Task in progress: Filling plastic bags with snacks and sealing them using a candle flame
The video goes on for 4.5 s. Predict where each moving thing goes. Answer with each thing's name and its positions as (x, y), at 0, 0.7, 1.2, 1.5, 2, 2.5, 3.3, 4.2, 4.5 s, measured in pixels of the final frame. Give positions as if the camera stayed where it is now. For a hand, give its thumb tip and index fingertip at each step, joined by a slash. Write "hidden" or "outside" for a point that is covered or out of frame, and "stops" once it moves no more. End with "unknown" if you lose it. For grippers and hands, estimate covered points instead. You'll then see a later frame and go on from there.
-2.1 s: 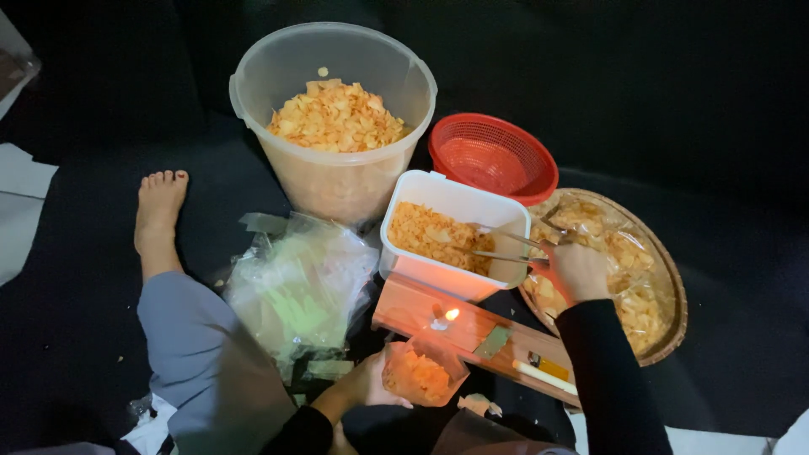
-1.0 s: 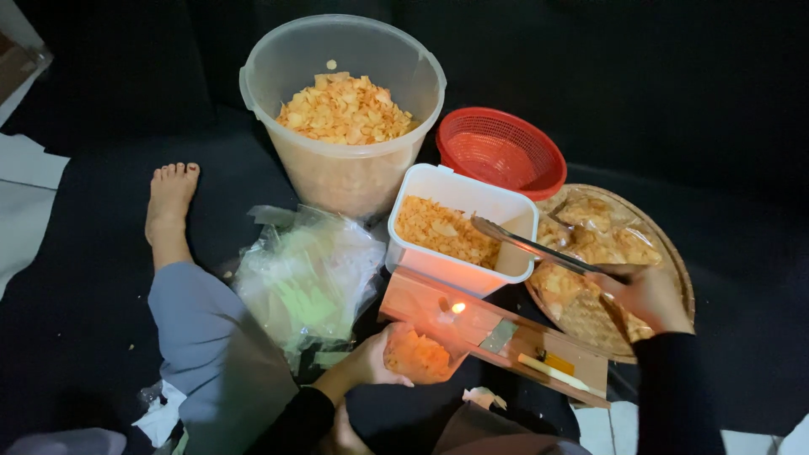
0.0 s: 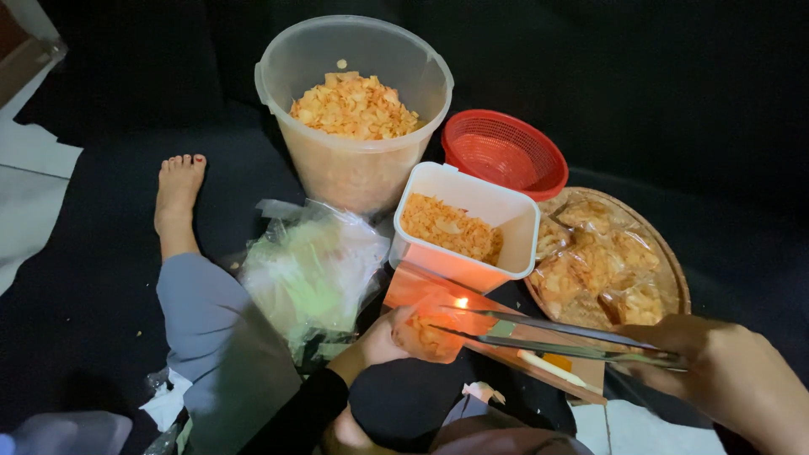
metal tongs: (562, 337) (501, 239) (499, 235) (514, 236) (523, 246) (555, 253) (565, 359) (472, 251) (472, 251)
small clear plastic bag of chips: (434, 332) (423, 343) (434, 342) (432, 343) (434, 368) (428, 363) (436, 354) (435, 378) (435, 387)
left hand: (414, 326)/(424, 314) (416, 375)/(410, 318) (424, 372)/(418, 316) (423, 372)/(420, 321) (423, 395)/(423, 347) (409, 335)/(429, 331) (429, 384)/(422, 330) (428, 411)/(425, 358) (422, 411)/(436, 361)
right hand: (633, 371)/(626, 331) (520, 258)/(534, 262) (518, 253)/(526, 261) (538, 254)/(547, 259) (537, 259)/(547, 252) (589, 274)/(603, 271) (632, 394)/(628, 369) (494, 374)/(491, 332) (467, 385)/(469, 391)

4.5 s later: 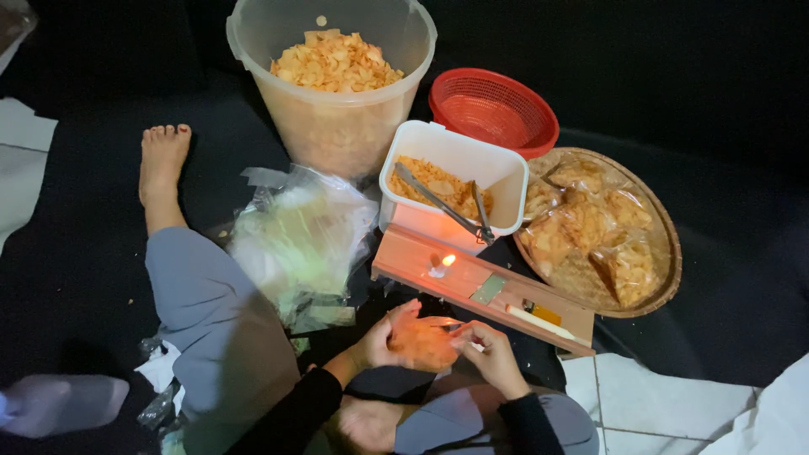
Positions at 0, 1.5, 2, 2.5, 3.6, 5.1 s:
metal tongs: (456, 206) (502, 186) stops
small clear plastic bag of chips: (423, 341) (428, 343) (425, 336) (426, 329) (430, 321) (422, 314)
left hand: (410, 363)/(425, 316) (410, 330)/(420, 328) (410, 322)/(420, 320) (405, 303)/(405, 297) (421, 304)/(417, 307) (395, 284)/(400, 293)
right hand: (456, 339)/(458, 345) (547, 199)/(560, 188) (453, 338)/(460, 300) (466, 315)/(460, 317) (464, 310)/(457, 297) (470, 310)/(463, 313)

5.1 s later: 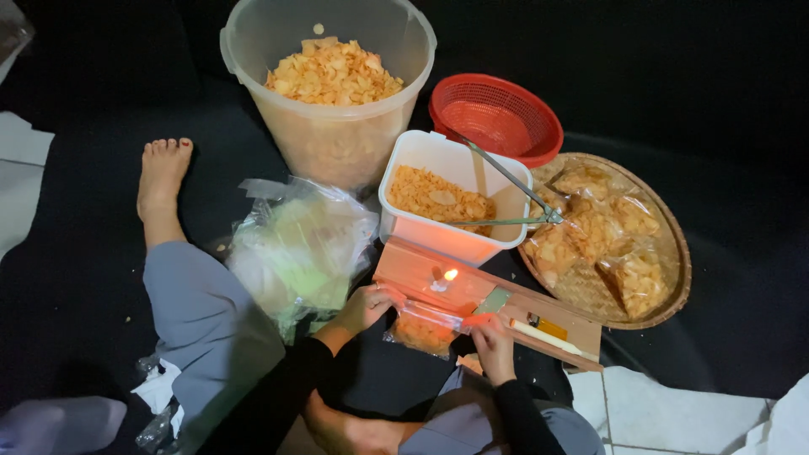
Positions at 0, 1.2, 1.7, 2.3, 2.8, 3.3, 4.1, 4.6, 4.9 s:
left hand: (396, 300)/(401, 310) (421, 314)/(415, 316) (409, 306)/(407, 306) (396, 305)/(409, 293) (394, 292)/(402, 297) (418, 306)/(418, 305) (412, 312)/(408, 312) (398, 322)/(410, 297) (397, 304)/(400, 304)
right hand: (473, 326)/(465, 328) (438, 326)/(437, 319) (455, 324)/(456, 330) (464, 319)/(463, 326) (465, 319)/(464, 326) (467, 333)/(463, 316) (423, 318)/(428, 319) (445, 350)/(450, 312) (459, 319)/(452, 323)

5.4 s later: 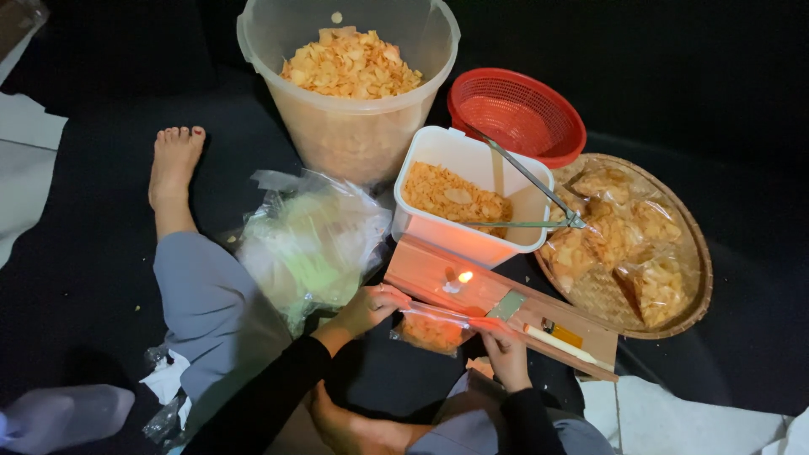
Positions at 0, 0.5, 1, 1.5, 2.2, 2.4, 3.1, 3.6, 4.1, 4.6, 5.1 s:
left hand: (399, 303)/(409, 309) (407, 307)/(403, 303) (440, 308)/(429, 305) (433, 309)/(428, 306) (417, 301)/(415, 300) (415, 298)/(412, 300) (413, 300)/(411, 300) (411, 301)/(409, 301) (412, 292)/(411, 293) (409, 291)/(411, 288) (441, 304)/(434, 302)
right hand: (483, 329)/(469, 325) (480, 333)/(467, 323) (482, 335)/(467, 335) (452, 318)/(450, 317) (476, 321)/(473, 322) (485, 315)/(477, 317) (488, 327)/(474, 312) (455, 318)/(459, 322) (476, 314)/(475, 323) stops

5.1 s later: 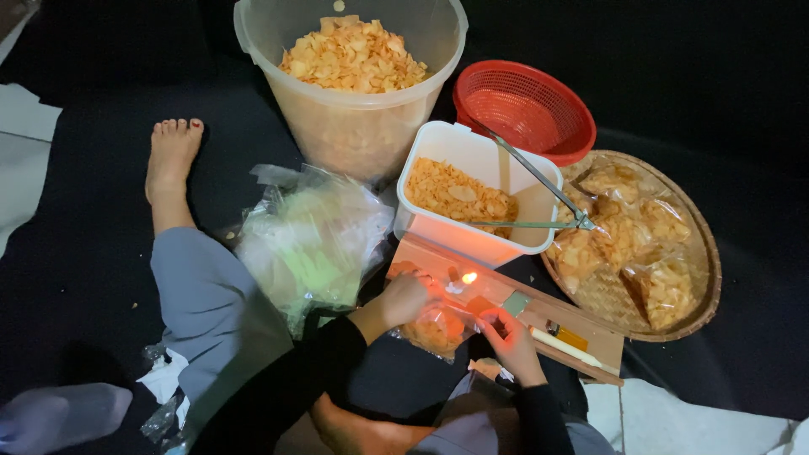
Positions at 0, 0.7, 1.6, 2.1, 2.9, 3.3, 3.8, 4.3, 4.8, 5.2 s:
left hand: (443, 305)/(435, 302) (433, 306)/(424, 302) (416, 297)/(418, 294) (416, 297)/(418, 294) (411, 294)/(412, 297) stops
right hand: (479, 321)/(478, 324) (468, 321)/(466, 326) (477, 325)/(470, 317) (476, 323)/(469, 315) (472, 314)/(466, 318) (475, 312)/(470, 312) (462, 311)/(459, 321) (470, 312)/(466, 315) (486, 313)/(481, 320) (485, 313)/(479, 318)

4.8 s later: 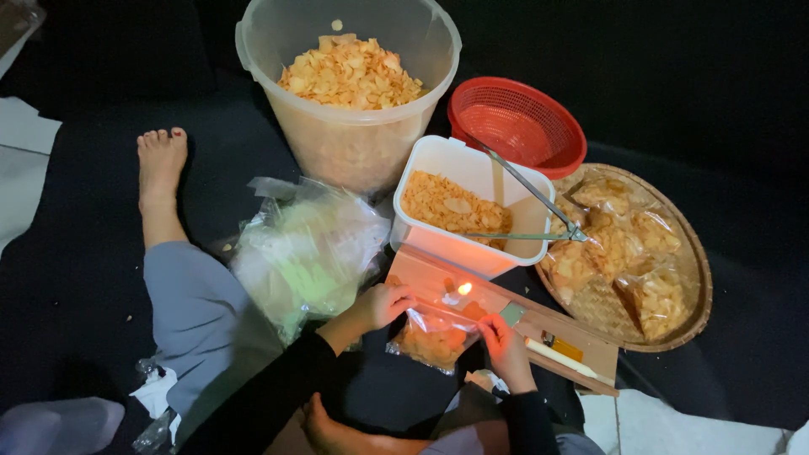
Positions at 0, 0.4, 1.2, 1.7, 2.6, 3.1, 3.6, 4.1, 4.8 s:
left hand: (412, 302)/(409, 304) (407, 304)/(406, 307) (409, 306)/(412, 295) (442, 318)/(437, 314) (439, 316)/(434, 313) (438, 317)/(430, 316) (426, 320)/(428, 308) (417, 306)/(415, 307) (407, 328)/(417, 294)
right hand: (482, 324)/(477, 332) (481, 325)/(476, 330) (477, 326)/(472, 331) (477, 328)/(472, 328) (480, 334)/(475, 329) (480, 327)/(475, 319) (472, 326)/(467, 331) (476, 327)/(472, 331) (478, 345)/(478, 322)

